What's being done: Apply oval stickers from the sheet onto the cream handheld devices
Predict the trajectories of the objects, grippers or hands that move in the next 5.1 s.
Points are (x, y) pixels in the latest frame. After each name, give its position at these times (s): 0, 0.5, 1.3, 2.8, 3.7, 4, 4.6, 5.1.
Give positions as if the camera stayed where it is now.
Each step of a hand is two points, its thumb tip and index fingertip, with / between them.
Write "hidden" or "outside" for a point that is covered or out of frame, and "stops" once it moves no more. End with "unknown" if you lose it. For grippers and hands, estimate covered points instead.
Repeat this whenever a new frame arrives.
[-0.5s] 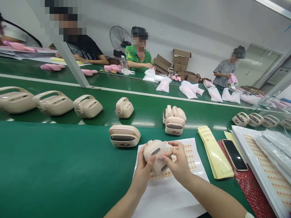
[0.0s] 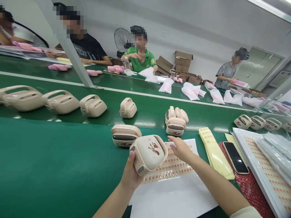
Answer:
cream handheld device with handle: (149, 153) (137, 150) (138, 152) (148, 151) (150, 153) (155, 157) (158, 161) (158, 161)
left hand: (132, 147)/(145, 139) (119, 152)/(136, 136) (126, 153)/(141, 138) (142, 159)/(138, 139) (156, 167)/(145, 140) (157, 173)/(153, 145) (159, 175)/(157, 149) (159, 176)/(155, 148)
right hand: (171, 143)/(166, 136) (167, 141)/(169, 130) (151, 152)/(161, 131) (166, 146)/(162, 133) (165, 147)/(157, 136) (168, 144)/(170, 127) (162, 155)/(159, 134) (161, 163)/(165, 130)

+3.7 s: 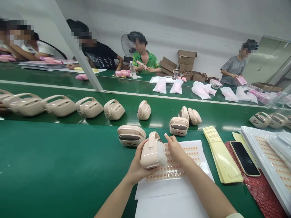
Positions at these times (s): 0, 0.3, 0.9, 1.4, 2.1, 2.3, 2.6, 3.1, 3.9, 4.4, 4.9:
cream handheld device with handle: (153, 153) (159, 157) (161, 161) (161, 161) (208, 138) (223, 114) (221, 115) (225, 117) stops
cream handheld device with handle: (184, 114) (184, 114) (184, 114) (184, 114) (184, 114) (184, 114) (184, 114) (193, 113) hidden hidden (153, 156)
left hand: (160, 166)/(148, 140) (162, 172)/(157, 145) (164, 175)/(161, 149) (164, 175)/(159, 148) (166, 167)/(168, 155) (168, 167)/(169, 161) unknown
right hand: (170, 147)/(162, 136) (171, 143)/(173, 127) (165, 155)/(162, 134) (164, 163)/(167, 130) (213, 134)/(217, 121) (226, 114)/(234, 107) (223, 115)/(231, 112) (193, 114)/(197, 106) (197, 135)/(199, 128) (213, 140)/(213, 141) (213, 137)/(214, 137)

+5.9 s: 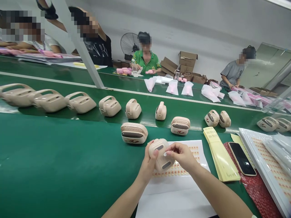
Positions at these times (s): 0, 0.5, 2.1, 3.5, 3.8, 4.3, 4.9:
cream handheld device with handle: (161, 155) (162, 155) hidden (146, 148) (147, 148) (144, 148) (144, 149)
right hand: (165, 153)/(166, 153) (167, 154)/(167, 157) (211, 151)/(219, 140) (157, 145)/(161, 149) (157, 146)/(161, 150) (159, 145)/(163, 150) (156, 145)/(160, 150)

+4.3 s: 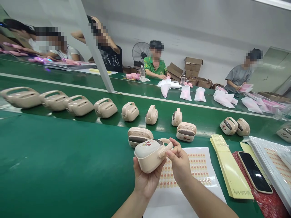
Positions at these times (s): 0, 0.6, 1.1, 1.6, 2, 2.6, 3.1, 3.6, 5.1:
cream handheld device with handle: (151, 155) (151, 155) (152, 156) (143, 151) (166, 159) (171, 163) (172, 163) (172, 165) (219, 124)
cream handheld device with handle: (177, 117) (177, 117) (177, 117) (177, 117) (177, 117) (177, 117) (177, 117) (177, 117) (189, 118)
left hand: (135, 155)/(150, 145) (136, 156)/(149, 144) (136, 155)/(153, 145) (127, 156)/(133, 138) (167, 174)/(159, 146) (167, 175)/(167, 150) (169, 175)/(167, 150) (171, 177)/(169, 151) (182, 200)/(187, 185)
right hand: (166, 152)/(169, 157) (163, 152)/(167, 157) (171, 147)/(168, 141) (169, 148)/(169, 147) (179, 145)/(180, 148) (172, 155)/(175, 157) (173, 155)/(176, 157) (171, 164)/(172, 142) (188, 116)/(191, 117)

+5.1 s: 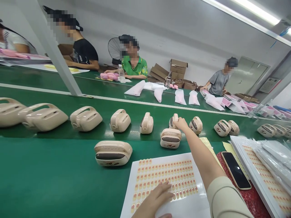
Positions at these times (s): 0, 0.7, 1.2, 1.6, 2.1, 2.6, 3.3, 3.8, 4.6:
cream handheld device with handle: (174, 122) (144, 196) (145, 196) (147, 195) (149, 195) (145, 188) (124, 182) (108, 177) (115, 179)
left hand: (168, 217)/(174, 197) (117, 195)/(141, 166) unknown
right hand: (173, 120)/(177, 121) (164, 169)/(165, 179) (210, 145)/(211, 146) (209, 141)/(209, 143) (158, 174)/(162, 175) (154, 176)/(157, 180) (208, 146)/(207, 146) (151, 162)/(150, 160) (135, 164)/(141, 169)

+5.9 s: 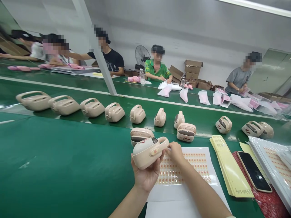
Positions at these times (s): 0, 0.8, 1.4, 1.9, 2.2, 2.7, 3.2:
cream handheld device with handle: (149, 152) (171, 163) (172, 165) (169, 163) (172, 166) (170, 165) (159, 157)
left hand: (132, 155)/(151, 145) (171, 177)/(169, 151) (174, 179)/(170, 152) (173, 178)/(167, 151) (174, 181)/(172, 153) (170, 179)/(167, 151) (151, 154)/(164, 144)
right hand: (165, 149)/(165, 150) (171, 155)/(174, 159) (173, 158)/(177, 161) (177, 158)/(170, 144) (174, 167)/(169, 141) (178, 140)/(175, 140) (170, 159)/(166, 159)

